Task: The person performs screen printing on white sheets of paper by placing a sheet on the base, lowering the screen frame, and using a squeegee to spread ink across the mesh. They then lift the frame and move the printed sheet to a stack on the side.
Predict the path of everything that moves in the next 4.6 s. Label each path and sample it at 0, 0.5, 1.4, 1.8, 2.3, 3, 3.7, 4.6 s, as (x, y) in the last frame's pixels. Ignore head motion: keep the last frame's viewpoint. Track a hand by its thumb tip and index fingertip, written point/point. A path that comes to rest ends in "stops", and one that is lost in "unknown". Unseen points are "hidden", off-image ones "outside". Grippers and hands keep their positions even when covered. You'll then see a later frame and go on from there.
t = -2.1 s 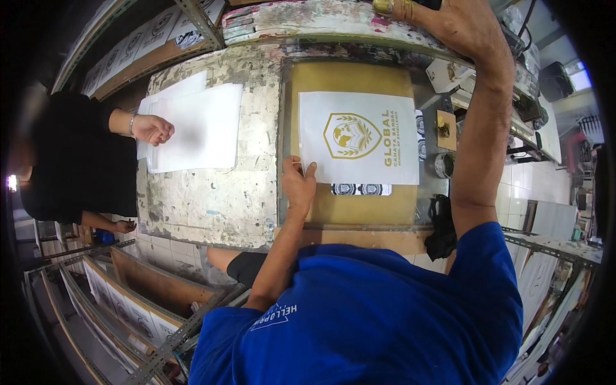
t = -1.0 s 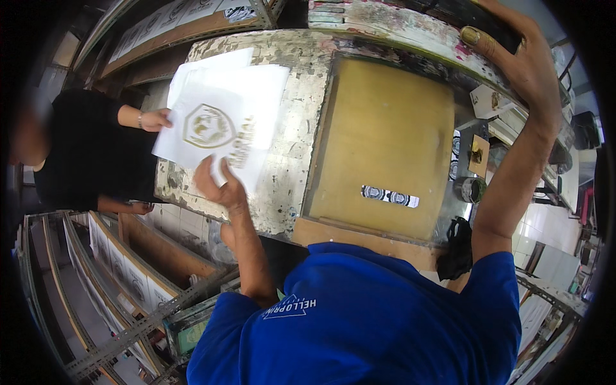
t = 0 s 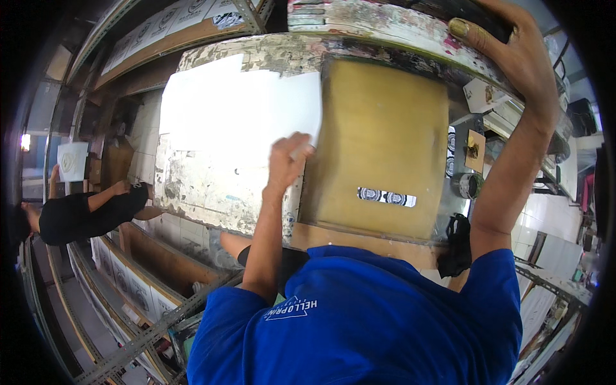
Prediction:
paint-stained screen printing frame: (404, 29) (428, 39) (433, 49) (431, 53) (412, 119) (392, 129) (390, 132) (409, 125)
black squeegee: (452, 12) (424, 136) hidden hidden (413, 152) (396, 172) (401, 81) (422, 171)
white sheet with gold logo: (274, 120) (364, 133) (386, 145) (386, 146) hidden hidden hidden hidden
left hand: (311, 148)/(308, 138) (372, 158)/(376, 140) (397, 176)/(405, 159) (398, 173)/(404, 153) (351, 182)/(295, 137) (337, 208)/(314, 180) (339, 208)/(315, 180) (337, 180)/(296, 149)
right hand: (445, 32)/outside (440, 24)/outside (439, 25)/(451, 1) (437, 37)/(449, 0) (416, 162)/(418, 133) (390, 181)/(381, 154) (394, 82)/(386, 62) (403, 195)/(413, 156)

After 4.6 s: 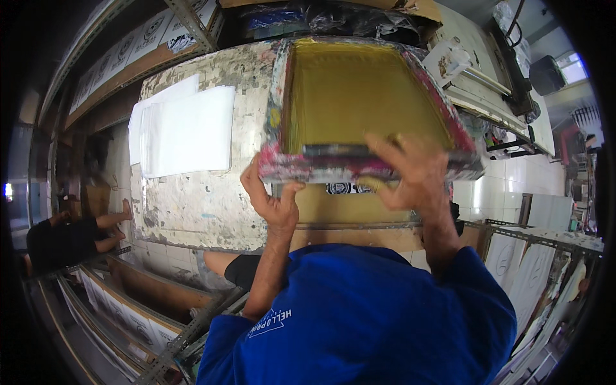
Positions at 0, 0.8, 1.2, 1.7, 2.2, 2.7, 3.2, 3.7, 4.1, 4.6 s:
paint-stained screen printing frame: (361, 111) (384, 41) (386, 42) (415, 51) (338, 31) (346, 37) (333, 36) (343, 40) stops
black squeegee: (380, 152) (380, 10) (385, 8) (410, 18) outside (392, 1) (392, 5) (382, 3) (393, 7) (407, 9)
white sheet with gold logo: hidden (351, 137) (354, 134) (274, 113) (231, 157) (231, 157) (231, 157) (231, 157) (231, 157) hidden
left hand: (301, 178)/(257, 155) (313, 168)/(294, 160) (308, 152)/(291, 137) (214, 146)/(208, 138) (175, 211)/(163, 218) (223, 258)/(220, 261) (237, 267)/(244, 260) (201, 212)/(193, 208) (187, 154)/(178, 178) (185, 147)/(167, 172)
right hand: (366, 179)/(367, 138) (378, 16)/outside (376, 21)/outside (351, 29)/outside (384, 23)/outside (412, 13)/outside (412, 20)/outside (407, 30)/outside (421, 32)/outside (429, 38)/outside

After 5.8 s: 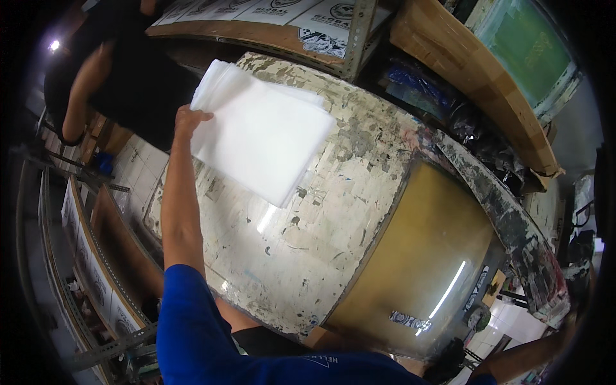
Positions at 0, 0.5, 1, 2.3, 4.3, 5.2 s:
paint-stained screen printing frame: hidden hidden hidden (534, 236) (554, 259) (559, 277)
black squeegee: hidden hidden hidden (576, 243) (584, 255) hidden
white sheet with gold logo: hidden hidden hidden hidden (307, 199) (418, 244)
stack of blank white sheets: (262, 133) (255, 135) (282, 149) (338, 189) (306, 202) (306, 202)
left hand: (206, 118)/(196, 112) (204, 128)/(195, 114) (233, 135)/(231, 113) (302, 197)/(296, 148) (314, 235)/(316, 234) (427, 280)/(440, 260)

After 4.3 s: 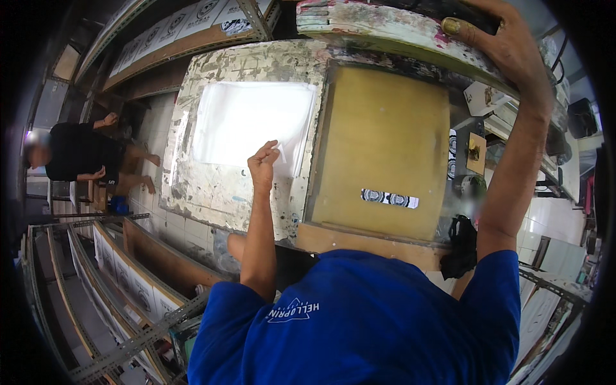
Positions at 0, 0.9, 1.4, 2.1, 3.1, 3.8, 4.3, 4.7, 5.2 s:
paint-stained screen printing frame: (409, 34) (438, 44) (435, 46) (430, 53) (394, 133) stops
black squeegee: (452, 10) hidden hidden hidden (406, 64) (405, 173) (397, 186) (403, 138) (407, 90)
white sheet with gold logo: (260, 125) (375, 132) (392, 145) (394, 148) hidden hidden hidden hidden hidden
left hand: (276, 150)/(278, 149) (399, 163)/(404, 142) (419, 180)/(424, 159) (418, 183)/(425, 163) (348, 214)/(319, 185) (348, 208)/(318, 180) (347, 207)/(321, 179) (346, 212)/(322, 184) (345, 212)/(320, 185)
right hand: (444, 28)/outside (435, 20)/(448, 10) (432, 20)/(451, 3) (432, 24)/(440, 8) (404, 68)/(396, 55) (403, 179)/(393, 166) (389, 189)/(381, 165) (400, 147)/(389, 119) (399, 92)/(390, 74)

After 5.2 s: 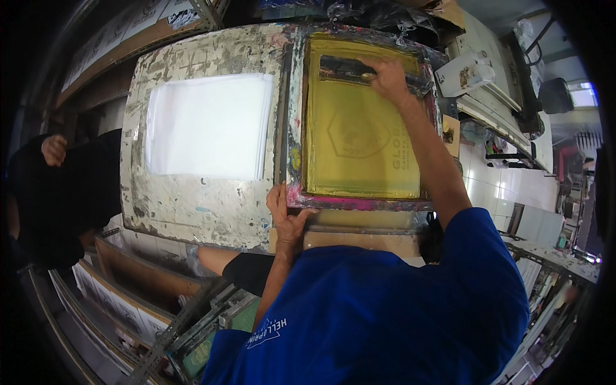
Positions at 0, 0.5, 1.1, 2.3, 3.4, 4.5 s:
paint-stained screen printing frame: (366, 120) (375, 123) (440, 64) (391, 20) stops
black squeegee: (375, 74) (388, 178) (453, 30) (441, 1) stops
white sheet with gold logo: hidden hidden (364, 139) (226, 115) (145, 137) (145, 137)
white sheet: hidden hidden hidden hidden (227, 126) (212, 124)
left hand: (317, 209)/(286, 184) (314, 202)/(281, 180) (304, 155)/(274, 147) (176, 165)/(159, 168) (232, 158)/(228, 158) (245, 155)/(241, 152)
right hand: (366, 76)/(356, 57) (375, 183)/(365, 163) (433, 45)/outside (439, 26)/outside (441, 29)/outside (435, 32)/outside

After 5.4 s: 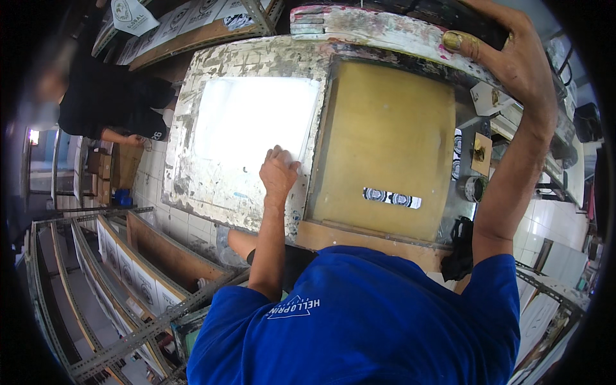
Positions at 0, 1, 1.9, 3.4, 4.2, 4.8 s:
paint-stained screen printing frame: (409, 36) (407, 36) (425, 47) (437, 81) (400, 130) (397, 134)
black squeegee: (448, 16) (446, 18) (462, 30) (462, 60) (397, 184) (407, 88)
white sheet: (258, 119) (262, 121) (341, 130) (401, 148) hidden hidden
left hand: (298, 163)/(288, 157) (285, 147)/(280, 148) (347, 158)/(347, 140) (406, 167)/(401, 130) (344, 207)/(322, 179) (344, 210)/(322, 183)
right hand: (440, 44)/outside (437, 46)/(447, 0) (444, 45)/(447, 3) (445, 75)/(453, 27) (388, 193)/(381, 163) (402, 96)/(395, 72)

